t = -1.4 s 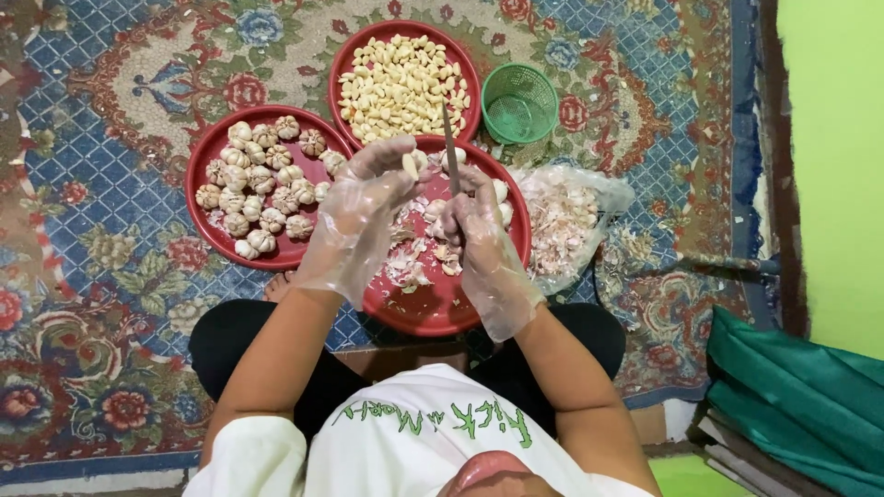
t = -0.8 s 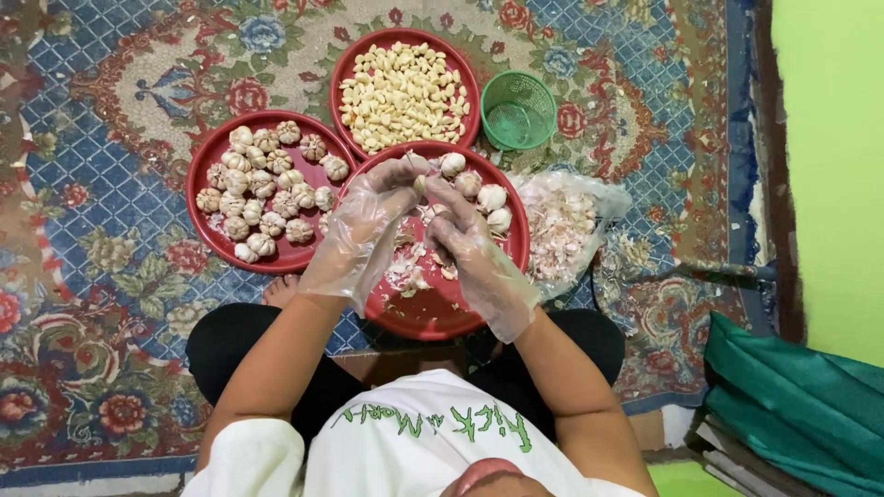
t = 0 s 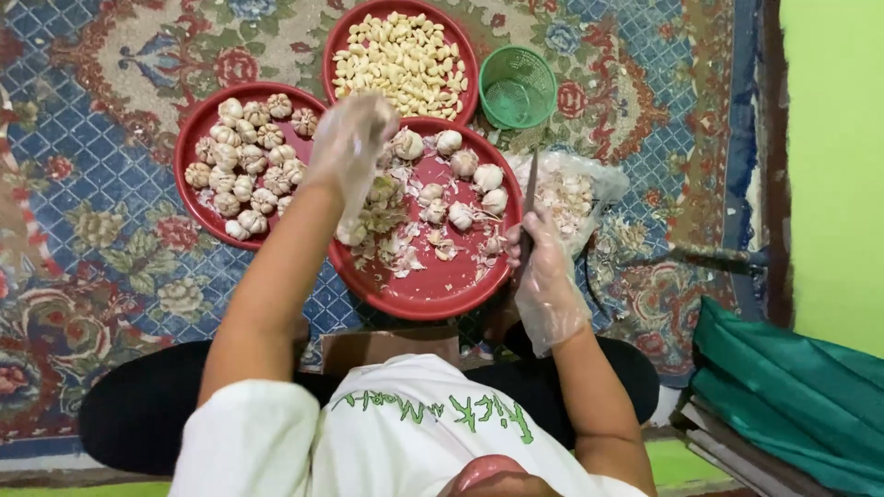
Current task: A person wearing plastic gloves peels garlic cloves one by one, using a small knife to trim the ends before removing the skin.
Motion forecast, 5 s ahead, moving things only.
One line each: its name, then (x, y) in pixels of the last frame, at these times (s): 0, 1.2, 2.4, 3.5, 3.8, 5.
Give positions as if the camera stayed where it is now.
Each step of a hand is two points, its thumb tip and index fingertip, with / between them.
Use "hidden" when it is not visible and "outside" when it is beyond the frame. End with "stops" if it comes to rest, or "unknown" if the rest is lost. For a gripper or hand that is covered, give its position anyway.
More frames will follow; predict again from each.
small dark knife: (529, 210) (503, 202) (422, 191) (460, 191) (429, 176) (422, 184)
partial garlic bulb: (432, 210) (425, 173) (403, 193) (431, 220) hidden hidden
left hand: (383, 131)/(380, 124) (413, 179)/(435, 155) (422, 222)/(435, 202) (413, 202)/(415, 192) (422, 192)/(430, 183) (414, 200)/(424, 186)
right hand: (529, 214)/(528, 200) (477, 222)/(482, 203) (416, 219)/(419, 191) (453, 194)/(445, 194) (437, 194)/(430, 181) (431, 205)/(429, 184)

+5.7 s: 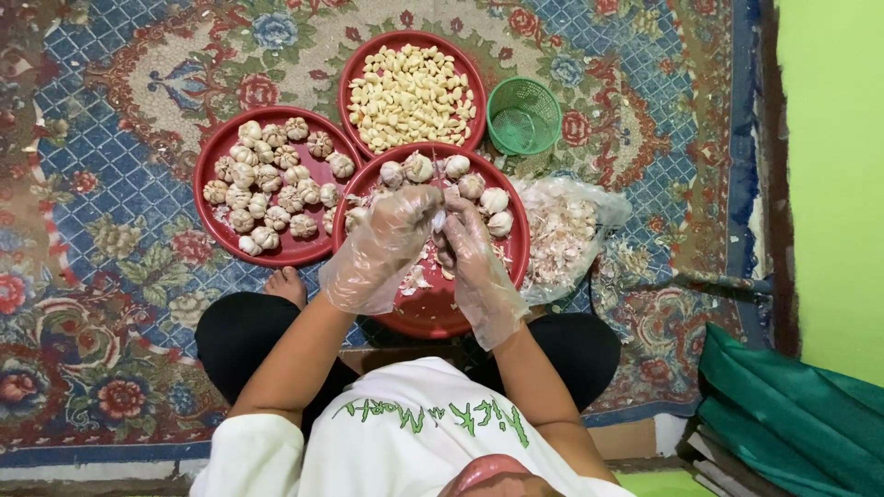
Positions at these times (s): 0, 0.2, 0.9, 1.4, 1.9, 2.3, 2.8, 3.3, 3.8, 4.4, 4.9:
small dark knife: (441, 193) (443, 196) (455, 208) (447, 200) (447, 202) (461, 199) (454, 197) (453, 205) (454, 198) (457, 192) (457, 189)
pale garlic clove: (438, 218) (439, 221) (448, 221) (440, 224) (439, 224) (443, 206) (425, 185) (440, 196) (440, 184) stops
left hand: (432, 220)/(454, 209) (431, 215)/(449, 208) (435, 225)/(456, 209) (438, 237)/(457, 197) (441, 220)/(452, 192) (440, 197)/(446, 182) (425, 185)/(425, 170) (438, 209)/(446, 182) (445, 199)/(449, 174) (455, 197)/(458, 174) (450, 201)/(459, 174)
right hand: (450, 214)/(443, 204) (453, 211)/(444, 209) (465, 210)/(460, 214) (455, 212)/(454, 212) (456, 213)/(455, 210) (467, 207)/(470, 207) (462, 209)/(460, 199) (462, 213)/(459, 203) (463, 209)/(454, 185) (468, 206)/(465, 189) (465, 208)/(464, 186)

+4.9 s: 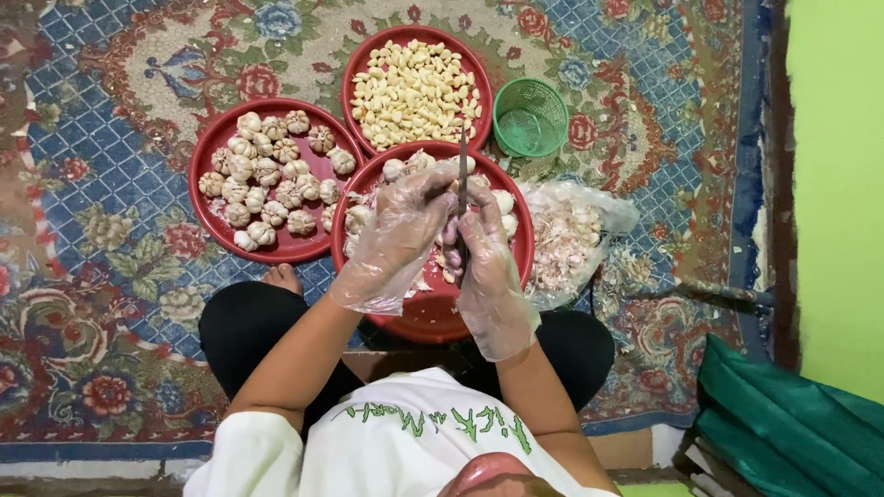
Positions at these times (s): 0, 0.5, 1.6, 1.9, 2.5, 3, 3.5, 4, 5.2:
small dark knife: (463, 191) (464, 197) (488, 199) (470, 190) (455, 188) (456, 191) (457, 196) (464, 201) (498, 204)
pale garlic clove: (453, 186) (458, 192) (444, 170) (441, 162) (450, 185) (446, 187) (451, 189) (456, 193) hidden
left hand: (456, 203)/(467, 176) (465, 207)/(473, 187) (443, 167)/(457, 159) (434, 166)/(442, 142) (454, 198)/(471, 178) (457, 196)/(465, 181) (459, 194)/(472, 170) (449, 202)/(474, 170) (448, 200)/(480, 201)
right hand: (470, 211)/(470, 188) (469, 213)/(469, 196) (495, 199)/(491, 192) (480, 209)/(481, 187) (455, 215)/(466, 181) (453, 216)/(462, 186) (460, 210)/(467, 186) (468, 209)/(471, 184) (506, 197)/(509, 188)

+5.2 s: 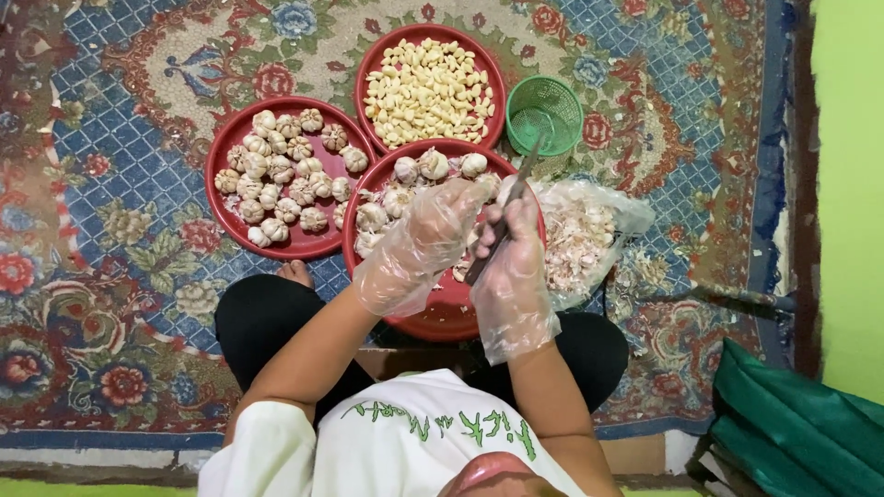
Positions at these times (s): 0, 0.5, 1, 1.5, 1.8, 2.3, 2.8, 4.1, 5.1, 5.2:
small dark knife: (507, 206) (487, 192) (471, 192) (473, 196) (470, 195) (473, 198) (470, 195) (479, 203) (454, 194) (457, 198)
pale garlic clove: hidden (452, 165) (460, 179) (458, 179) (463, 183) (463, 187) (463, 185) (458, 189) (443, 170) (445, 170)
left hand: (457, 201)/(489, 202) (454, 181)/(452, 154) (475, 194)/(468, 175) (466, 194)/(455, 175) (463, 201)/(461, 184) (479, 192)/(468, 179) (483, 189)/(480, 174) (463, 193)/(467, 180) (454, 201)/(463, 184) (453, 202)/(465, 185)
right hand: (515, 199)/(519, 190) (490, 208)/(492, 186) (476, 209)/(481, 180) (479, 208)/(480, 181) (478, 211)/(479, 179) (480, 210)/(481, 177) (476, 212)/(476, 185) (487, 210)/(487, 186) (457, 219)/(463, 184) (462, 216)/(463, 183)

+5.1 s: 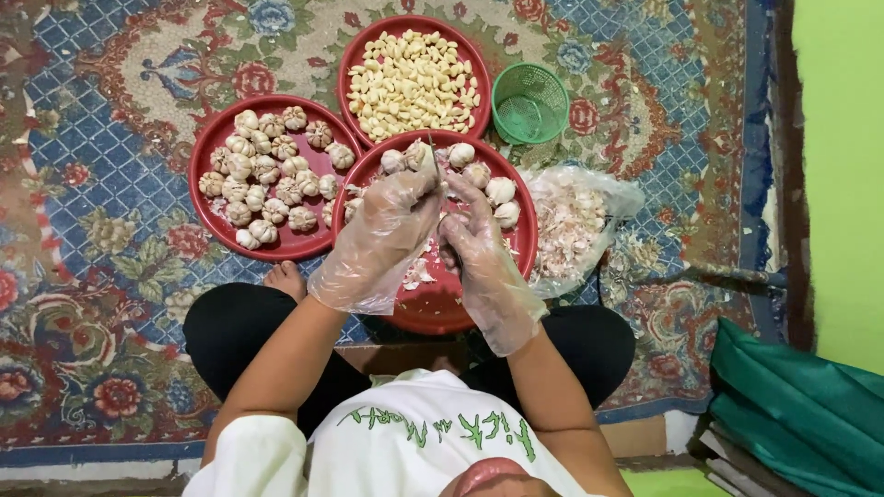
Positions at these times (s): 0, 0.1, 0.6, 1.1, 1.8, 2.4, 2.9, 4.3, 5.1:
small dark knife: (442, 191) (445, 194) (454, 201) (456, 198) (442, 198) (441, 195) (448, 196) (442, 193) (466, 193)
pale garlic clove: (430, 167) (431, 167) (440, 183) (428, 177) (427, 174) (425, 174) (426, 170) hidden (428, 169)
left hand: (442, 198)/(451, 181) (441, 199)/(452, 182) (450, 197)/(452, 180) (436, 176)/(440, 168) (428, 185)/(416, 137) (433, 184)/(409, 133) (431, 175)/(412, 133) (425, 186)/(431, 128) (439, 175)/(396, 113)
right hand: (446, 216)/(451, 180) (451, 213)/(451, 179) (462, 210)/(458, 181) (463, 204)/(457, 173) (445, 213)/(447, 167) (451, 215)/(448, 174) (458, 212)/(451, 177) (440, 210)/(446, 170) (474, 198)/(470, 177)

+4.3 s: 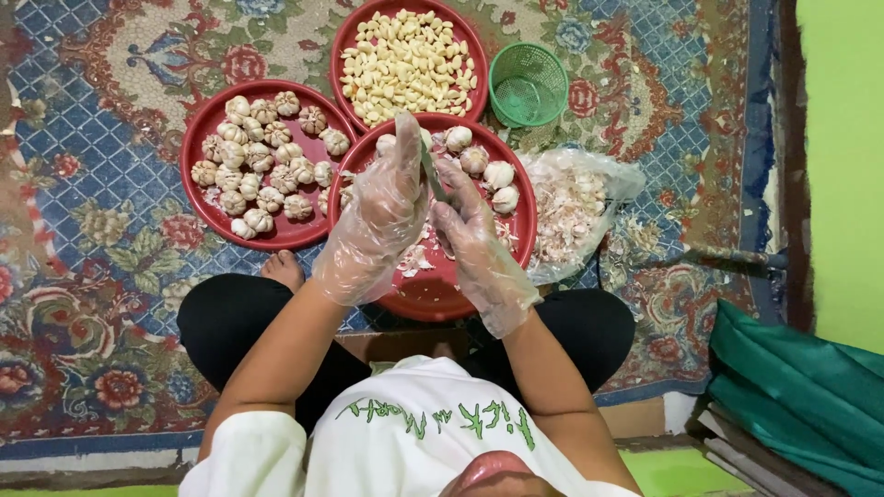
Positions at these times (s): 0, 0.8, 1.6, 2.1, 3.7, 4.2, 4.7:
small dark knife: (435, 184) (460, 183) (457, 183) (439, 190) (505, 182) (519, 179) (480, 175)
left hand: (417, 177)/(420, 117) (432, 165)/(386, 101) (424, 159)/(412, 135) (430, 172)/(417, 151) (427, 204)/(423, 200) (471, 227)/(457, 205) (482, 344)/(493, 338)
right hand: (434, 201)/(439, 159) (469, 188)/(464, 167) (462, 191)/(453, 164) (446, 201)/(445, 164) (513, 175)/(500, 147) (533, 171)/(517, 142) (491, 170)/(478, 152)

